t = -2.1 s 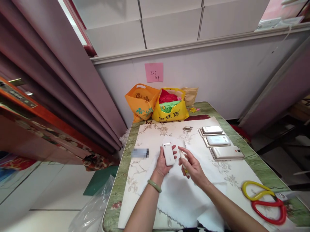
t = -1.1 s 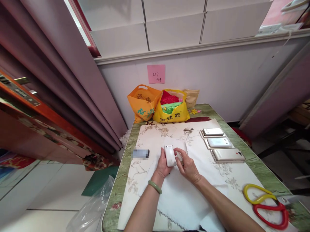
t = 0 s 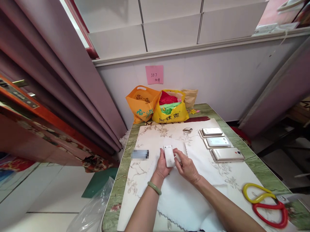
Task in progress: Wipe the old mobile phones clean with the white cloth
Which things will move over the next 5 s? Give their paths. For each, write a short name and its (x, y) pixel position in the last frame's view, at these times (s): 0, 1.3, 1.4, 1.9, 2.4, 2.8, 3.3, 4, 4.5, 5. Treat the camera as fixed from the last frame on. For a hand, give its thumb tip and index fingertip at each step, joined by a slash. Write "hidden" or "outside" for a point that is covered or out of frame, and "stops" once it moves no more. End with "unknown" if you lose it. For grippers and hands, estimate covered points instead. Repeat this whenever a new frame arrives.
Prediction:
small white mobile phone: (169, 156) (168, 156) (168, 155) (168, 155) (169, 154) (177, 162) (175, 160) (177, 165) (176, 166) hidden
small spray bottle: (178, 160) (186, 132) (183, 126) (179, 132) stops
white cloth with zigzag edges: (184, 193) (184, 193) (184, 193) (184, 193) (185, 182) (199, 189) (186, 196) (184, 193) (184, 189) (184, 191)
left hand: (163, 148)/(174, 148) (162, 148)/(170, 146) (162, 148)/(171, 146) (163, 148)/(170, 146) (166, 148)/(170, 145) (172, 155)/(177, 151) (169, 156)/(178, 154) (167, 155)/(178, 153) (166, 154)/(177, 152) (166, 155)/(179, 155)
right hand: (177, 161)/(173, 152) (184, 132)/(184, 127) (181, 129)/(182, 125) (179, 135)/(180, 129) (199, 179)/(198, 176) (214, 152)/(214, 154) (185, 165)/(181, 159) (177, 187)/(176, 162) (175, 173)/(173, 154) (177, 187)/(171, 164)

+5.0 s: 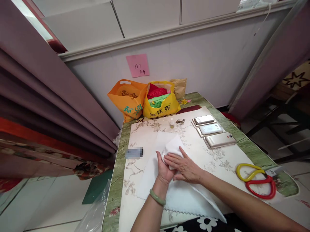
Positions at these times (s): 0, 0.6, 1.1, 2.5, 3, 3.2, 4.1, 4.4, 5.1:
small white mobile phone: hidden hidden (173, 159) (173, 161) (173, 160) (175, 158) (171, 155) (165, 152) (171, 152)
white cloth with zigzag edges: (180, 186) (181, 185) (181, 183) (180, 184) (181, 184) (182, 182) (188, 178) (187, 174) (185, 172)
left hand: (160, 151)/(173, 149) (160, 151)/(175, 149) (161, 150)/(172, 146) (167, 152)/(173, 148) (169, 152)/(174, 147) (170, 152)/(176, 148) (165, 150)/(170, 146) (160, 146)/(164, 143) (166, 147)/(170, 143)
right hand: (173, 182)/(165, 160) (181, 195)/(170, 172) (174, 169)/(171, 150) (174, 177)/(171, 155) (174, 162)/(169, 148) (183, 147)/(180, 143) (214, 141)/(214, 138) (215, 142)/(214, 140) (210, 199)/(212, 201)

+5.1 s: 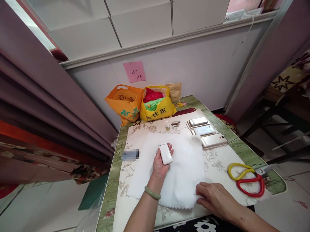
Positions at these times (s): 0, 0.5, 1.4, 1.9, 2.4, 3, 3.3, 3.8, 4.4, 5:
small white mobile phone: (166, 153) (168, 156) (168, 159) (168, 160) (169, 160) (169, 162) (167, 159) (169, 161) (172, 160) (176, 163)
white cloth with zigzag edges: (178, 173) (180, 178) (174, 187) (173, 190) (174, 191) (175, 192) (174, 192) (175, 190) (178, 184) (183, 180)
left hand: (160, 148)/(165, 144) (160, 151)/(168, 146) (157, 153)/(168, 152) (156, 152)/(168, 149) (157, 153)/(168, 148) (158, 152)/(169, 148) (158, 153)/(169, 149) (160, 153)/(169, 147) (173, 158)/(170, 150) (179, 156)/(177, 148)
right hand: (201, 198)/(203, 200) (203, 147)/(206, 148) (170, 165)/(165, 157) (168, 178)/(166, 157) (168, 174)/(167, 153) (166, 173)/(167, 152) (170, 193)/(166, 167) (170, 158)/(169, 147) (182, 139)/(180, 140) (174, 150)/(173, 144)

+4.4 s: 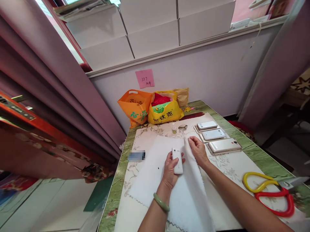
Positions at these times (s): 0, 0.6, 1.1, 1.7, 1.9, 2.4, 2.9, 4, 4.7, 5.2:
small white mobile phone: (177, 161) (182, 164) (177, 161) (177, 160) (178, 162) (174, 162) (174, 168) (172, 168) (178, 151) (177, 156)
white cloth with zigzag edges: (184, 188) (189, 183) (189, 186) (190, 187) (191, 189) (188, 191) (185, 189) (185, 189) (185, 187) (186, 185)
left hand: (179, 159)/(176, 151) (185, 156)/(183, 149) (178, 156)/(176, 152) (182, 160)/(181, 152) (182, 162)/(183, 157) (174, 172)/(175, 167) (173, 172)/(176, 169) (173, 169)/(174, 168) (176, 156)/(177, 153) (179, 159)/(178, 155)
right hand: (189, 140)/(186, 141) (180, 150)/(179, 144) (188, 146)/(184, 142) (182, 151)/(179, 148) (181, 152)/(179, 148) (182, 151)/(181, 147) (177, 159)/(174, 157) (176, 156)/(174, 155) (184, 145)/(183, 147) (183, 149)/(180, 147)

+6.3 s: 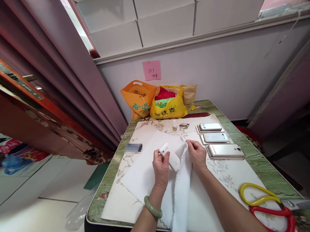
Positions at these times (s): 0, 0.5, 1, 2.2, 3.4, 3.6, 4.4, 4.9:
small white mobile phone: (170, 157) (164, 159) hidden (164, 161) (163, 159) (163, 159) (164, 160) (165, 161)
white cloth with zigzag edges: (176, 183) (170, 185) (165, 184) (174, 181) (167, 195) stops
left hand: (168, 152)/(166, 150) (162, 150)/(168, 150) unknown
right hand: (188, 142)/(187, 142) (174, 154)/(172, 153) (165, 158)/(163, 157) (198, 145)/(196, 145) (168, 169)/(168, 164) (163, 168)/(162, 166) (167, 171)/(167, 169) (177, 161)/(177, 160)

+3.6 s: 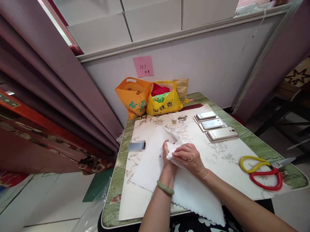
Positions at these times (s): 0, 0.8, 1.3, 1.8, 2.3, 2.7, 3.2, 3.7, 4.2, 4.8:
small white mobile phone: (171, 150) (172, 150) (172, 152) (176, 153) (176, 155) (174, 150) (174, 152) stops
white cloth with zigzag edges: (184, 180) (185, 181) (185, 179) (184, 178) (184, 178) (183, 177) (183, 178) (183, 178) (189, 173) (183, 178)
left hand: (165, 143)/(169, 141) (167, 144)/(170, 140) (167, 144)/(173, 141) (169, 143)/(176, 141) (172, 144)/(176, 140) (172, 143)/(175, 140) (171, 144)/(175, 143) (170, 143)/(175, 142) (170, 143)/(174, 141) (161, 143)/(172, 137)
right hand: (174, 156)/(173, 155) (178, 159)/(177, 157) (186, 148)/(186, 147) (176, 143)/(175, 143) (174, 142)/(175, 143) (176, 157)/(178, 158) (175, 151)/(177, 153) (175, 140)/(177, 142) (198, 132)/(191, 134) (161, 148)/(161, 136)

